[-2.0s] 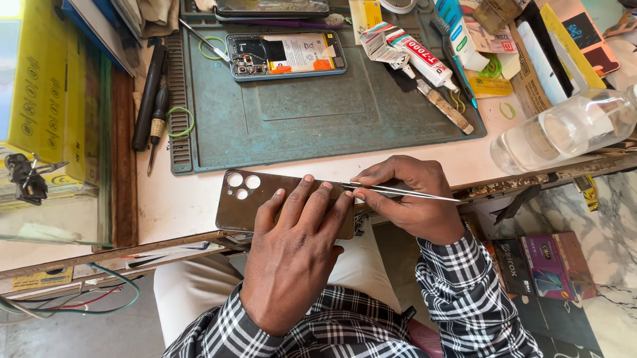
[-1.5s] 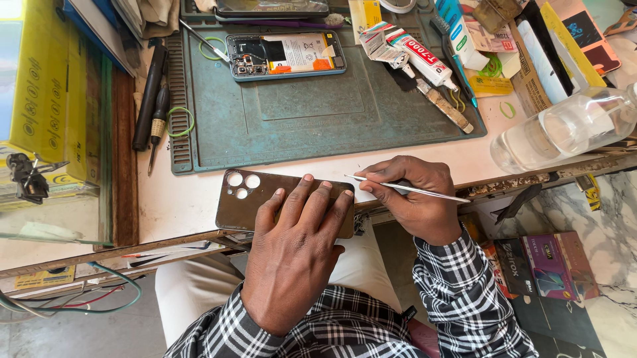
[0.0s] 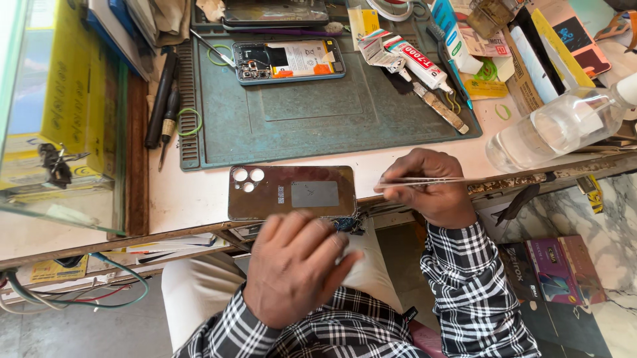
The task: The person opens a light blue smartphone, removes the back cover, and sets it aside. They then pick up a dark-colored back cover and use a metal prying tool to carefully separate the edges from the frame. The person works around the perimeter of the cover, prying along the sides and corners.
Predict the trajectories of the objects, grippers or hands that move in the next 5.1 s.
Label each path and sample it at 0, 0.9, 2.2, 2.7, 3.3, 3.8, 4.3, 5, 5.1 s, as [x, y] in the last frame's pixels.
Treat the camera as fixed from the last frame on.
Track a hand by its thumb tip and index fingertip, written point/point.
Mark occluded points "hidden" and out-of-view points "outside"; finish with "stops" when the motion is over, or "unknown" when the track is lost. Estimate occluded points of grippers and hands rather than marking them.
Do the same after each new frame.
dark phone back cover: [292, 193] [284, 207] stops
metal tweezers: [428, 181] [404, 185] [397, 193] [400, 197] [394, 200] [396, 200] [395, 201] [389, 202] [387, 202]
left hand: [360, 257]/[341, 238] [336, 247]/[341, 201] [340, 244]/[342, 204] [341, 243]/[342, 203] [341, 248]/[342, 203] [340, 248]/[343, 204] [338, 250]/[341, 205] stops
right hand: [390, 191]/[393, 178] [364, 192]/[365, 184] [359, 195]/[359, 186] [361, 198]/[360, 190] [356, 199]/[357, 190] [355, 199]/[357, 192] [354, 201]/[358, 193] [350, 200]/[354, 194] [348, 200]/[351, 194]

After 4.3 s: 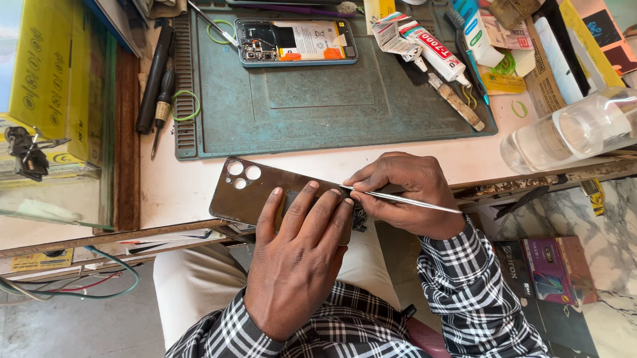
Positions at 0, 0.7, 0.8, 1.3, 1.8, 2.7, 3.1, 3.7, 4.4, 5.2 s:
dark phone back cover: [282, 202] [280, 202] [280, 202] [280, 202] [280, 201] [283, 199] [283, 199] [287, 195] [298, 197] [300, 198]
metal tweezers: [401, 199] [395, 200] [393, 200] [397, 199] [398, 191] [401, 201] [400, 202] [416, 187] stops
left hand: [340, 247]/[345, 201] [336, 248]/[345, 198] [337, 249]/[343, 198] [339, 250]/[344, 198] [336, 252]/[344, 197] [333, 176]/[328, 173] [325, 167]/[315, 161] [326, 250]/[321, 186] [314, 229]/[329, 188] [319, 231]/[329, 189]
right hand: [358, 196]/[363, 189] [354, 195]/[359, 189] [352, 196]/[355, 189] [353, 195]/[357, 187] [356, 190]/[356, 176] [357, 184]/[360, 177] [356, 185]/[361, 176] [375, 176]/[362, 158] [379, 189]/[385, 184] [382, 190]/[386, 184]

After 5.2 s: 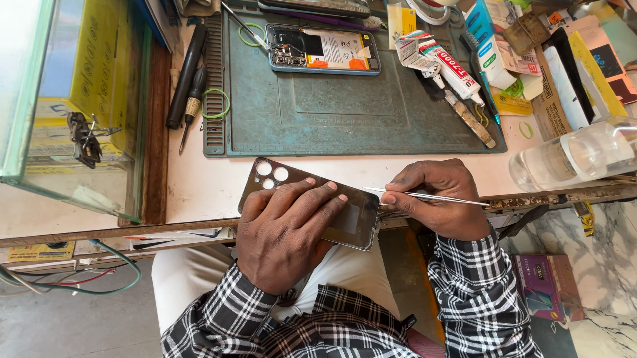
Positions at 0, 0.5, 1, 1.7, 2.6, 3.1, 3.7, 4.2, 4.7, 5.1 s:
metal tweezers: [427, 196] [418, 199] [420, 198] [422, 199] [414, 198] [414, 198] [416, 196] [405, 197] stops
right hand: [390, 199]/[394, 193] [381, 199]/[387, 194] [380, 201]/[386, 194] [379, 201]/[388, 196] [376, 199]/[382, 194] [373, 201]/[379, 196] [375, 199]/[377, 192] [365, 200]/[370, 193] stops

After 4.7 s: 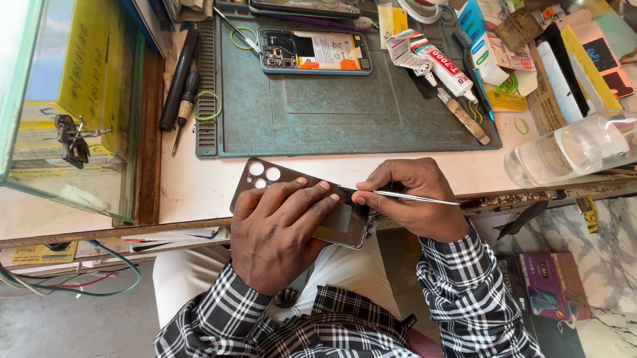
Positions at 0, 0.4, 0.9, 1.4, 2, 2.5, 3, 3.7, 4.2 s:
metal tweezers: [400, 195] [403, 197] [401, 195] [396, 194] [395, 193] [409, 190] [428, 211] [439, 182] [439, 165]
left hand: [324, 233]/[333, 195] [325, 232]/[334, 194] [325, 232]/[334, 194] [327, 230]/[333, 193] [322, 231]/[331, 193] [332, 235]/[328, 183] [374, 242]/[363, 231] [350, 273]/[320, 271] [330, 263]/[315, 253]
right hand: [360, 199]/[364, 193] [362, 199]/[367, 193] [360, 198]/[365, 194] [357, 198]/[363, 193] [355, 196]/[361, 192] [373, 193]/[375, 184] [397, 242]/[395, 220] [415, 199]/[413, 180] [410, 171]/[409, 153]

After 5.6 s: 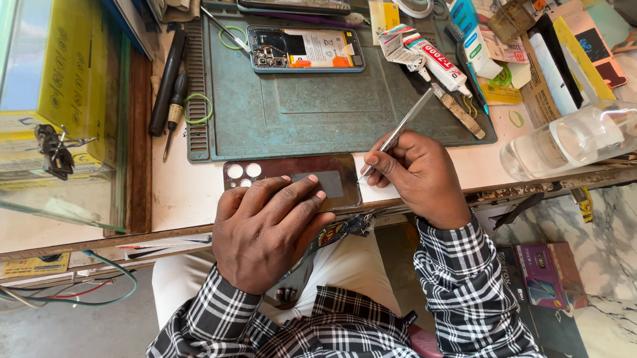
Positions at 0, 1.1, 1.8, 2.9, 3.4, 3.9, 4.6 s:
metal tweezers: [396, 133] [396, 135] [387, 134] [386, 137] stops
left hand: [329, 219]/[317, 196] [327, 217]/[313, 197] [328, 218]/[313, 201] [327, 220]/[313, 199] [327, 215]/[306, 203] [327, 216]/[310, 204] [326, 216]/[310, 197]
right hand: [372, 156]/[371, 158] [366, 159]/[367, 163] [362, 160]/[363, 164] [360, 163]/[363, 170] [356, 162]/[360, 169] stops

